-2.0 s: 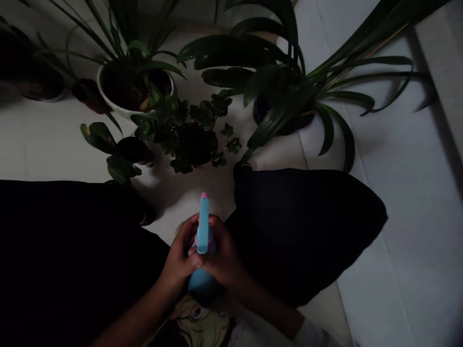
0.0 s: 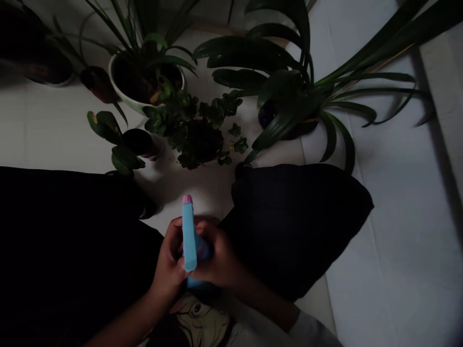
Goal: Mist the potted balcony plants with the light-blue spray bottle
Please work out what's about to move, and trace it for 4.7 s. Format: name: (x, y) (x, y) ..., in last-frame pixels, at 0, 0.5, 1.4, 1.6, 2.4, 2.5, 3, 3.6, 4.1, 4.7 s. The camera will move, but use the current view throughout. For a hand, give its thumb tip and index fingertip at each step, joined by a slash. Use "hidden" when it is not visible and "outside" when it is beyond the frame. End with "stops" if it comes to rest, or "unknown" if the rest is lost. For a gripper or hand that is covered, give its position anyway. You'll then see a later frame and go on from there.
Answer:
light-blue spray bottle with pink nozzle: (194, 252) (195, 248) (207, 242) (206, 243) (209, 245) (210, 244) (213, 240) (220, 236) (213, 242) (216, 245)
left hand: (196, 257)/(195, 223) (198, 242)/(196, 220) (194, 220)/(209, 214) (189, 217)/(209, 215) (211, 260)/(208, 207) (217, 257)/(211, 211) (215, 268)/(208, 201) (232, 265)/(226, 235) (229, 277)/(220, 224) (233, 273)/(218, 227)
right hand: (176, 270)/(190, 244) (179, 261)/(190, 239) (187, 246)/(199, 216) (188, 241)/(199, 212) (188, 243)/(200, 224) (191, 239)/(202, 225) (196, 238)/(205, 215) (208, 230)/(212, 208) (199, 228)/(202, 226) (203, 229)/(201, 226)

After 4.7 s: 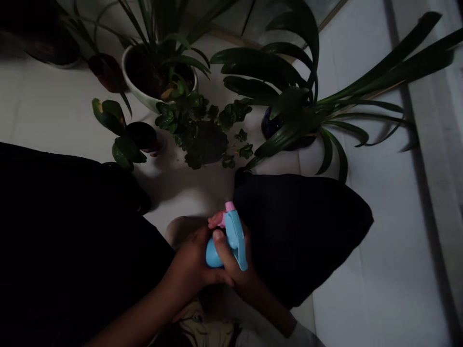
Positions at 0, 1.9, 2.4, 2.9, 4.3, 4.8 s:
light-blue spray bottle with pink nozzle: (223, 247) (220, 250) (231, 250) (227, 250) (229, 256) (224, 263)
left hand: (238, 276)/(222, 229) (199, 232)/(207, 237) (212, 232)/(218, 236) (204, 232)/(210, 237) (210, 225)/(217, 221) (211, 226)/(222, 207)
right hand: (214, 230)/(212, 226) (218, 232)/(218, 234) (235, 222)/(232, 223) (229, 233)/(225, 229) (232, 236)/(229, 239) (212, 256)/(210, 246)

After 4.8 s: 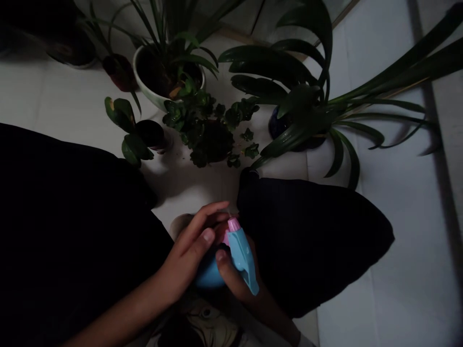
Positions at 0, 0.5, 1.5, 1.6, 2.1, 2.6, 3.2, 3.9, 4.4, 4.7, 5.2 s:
light-blue spray bottle with pink nozzle: (226, 262) (225, 257) (228, 255) (229, 255) (229, 253) (227, 255) (227, 254) (222, 253) (221, 252) stops
left hand: (214, 224)/(225, 205) (218, 227)/(224, 204) (214, 221)/(223, 199) (215, 222)/(223, 200) (215, 226)/(225, 201) (205, 209)/(211, 196) (203, 211)/(219, 198) (199, 218)/(224, 209) (199, 219)/(225, 213) (200, 219)/(226, 213) (194, 207)/(206, 196)

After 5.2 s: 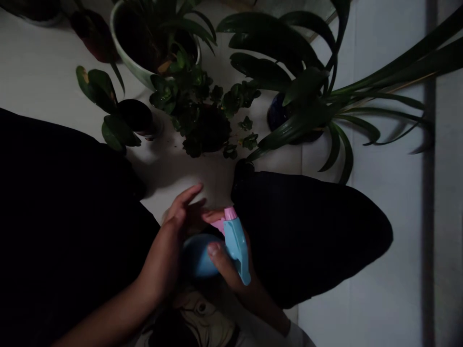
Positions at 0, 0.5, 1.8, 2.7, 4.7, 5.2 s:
light-blue spray bottle with pink nozzle: (216, 252) (223, 249) (217, 253) (204, 251) (156, 237) (156, 239)
left hand: (186, 204)/(200, 191) (210, 216)/(220, 212) (184, 221)/(220, 205) (200, 228)/(210, 226) unknown
right hand: (208, 246)/(208, 224) (219, 238)/(216, 226) (206, 249)/(208, 246) (177, 278)/(195, 213) (159, 281)/(179, 217) (152, 292)/(176, 221)

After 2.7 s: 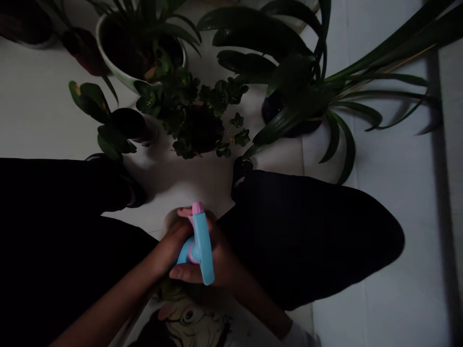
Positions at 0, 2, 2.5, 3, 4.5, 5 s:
light-blue spray bottle with pink nozzle: (196, 251) (145, 239) (144, 241) (173, 226) stops
right hand: (164, 279)/(182, 213) (151, 283)/(169, 217) (143, 294)/(166, 222) (159, 277)/(185, 211) (156, 279)/(179, 213) (159, 278)/(184, 212)

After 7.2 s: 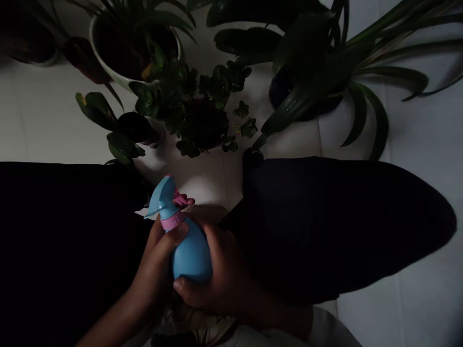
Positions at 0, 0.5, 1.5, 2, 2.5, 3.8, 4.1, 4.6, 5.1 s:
light-blue spray bottle with pink nozzle: (182, 235) (182, 233) (183, 232) (182, 232) (181, 232) (178, 236) (180, 233) (183, 234) (210, 249)
right hand: (173, 284)/(186, 216) (171, 282)/(189, 218) (172, 281)/(189, 217) (172, 283)/(189, 217) (170, 286)/(188, 217) (168, 290)/(187, 219) (170, 284)/(188, 218) (172, 288)/(196, 217) (205, 291)/(226, 198)

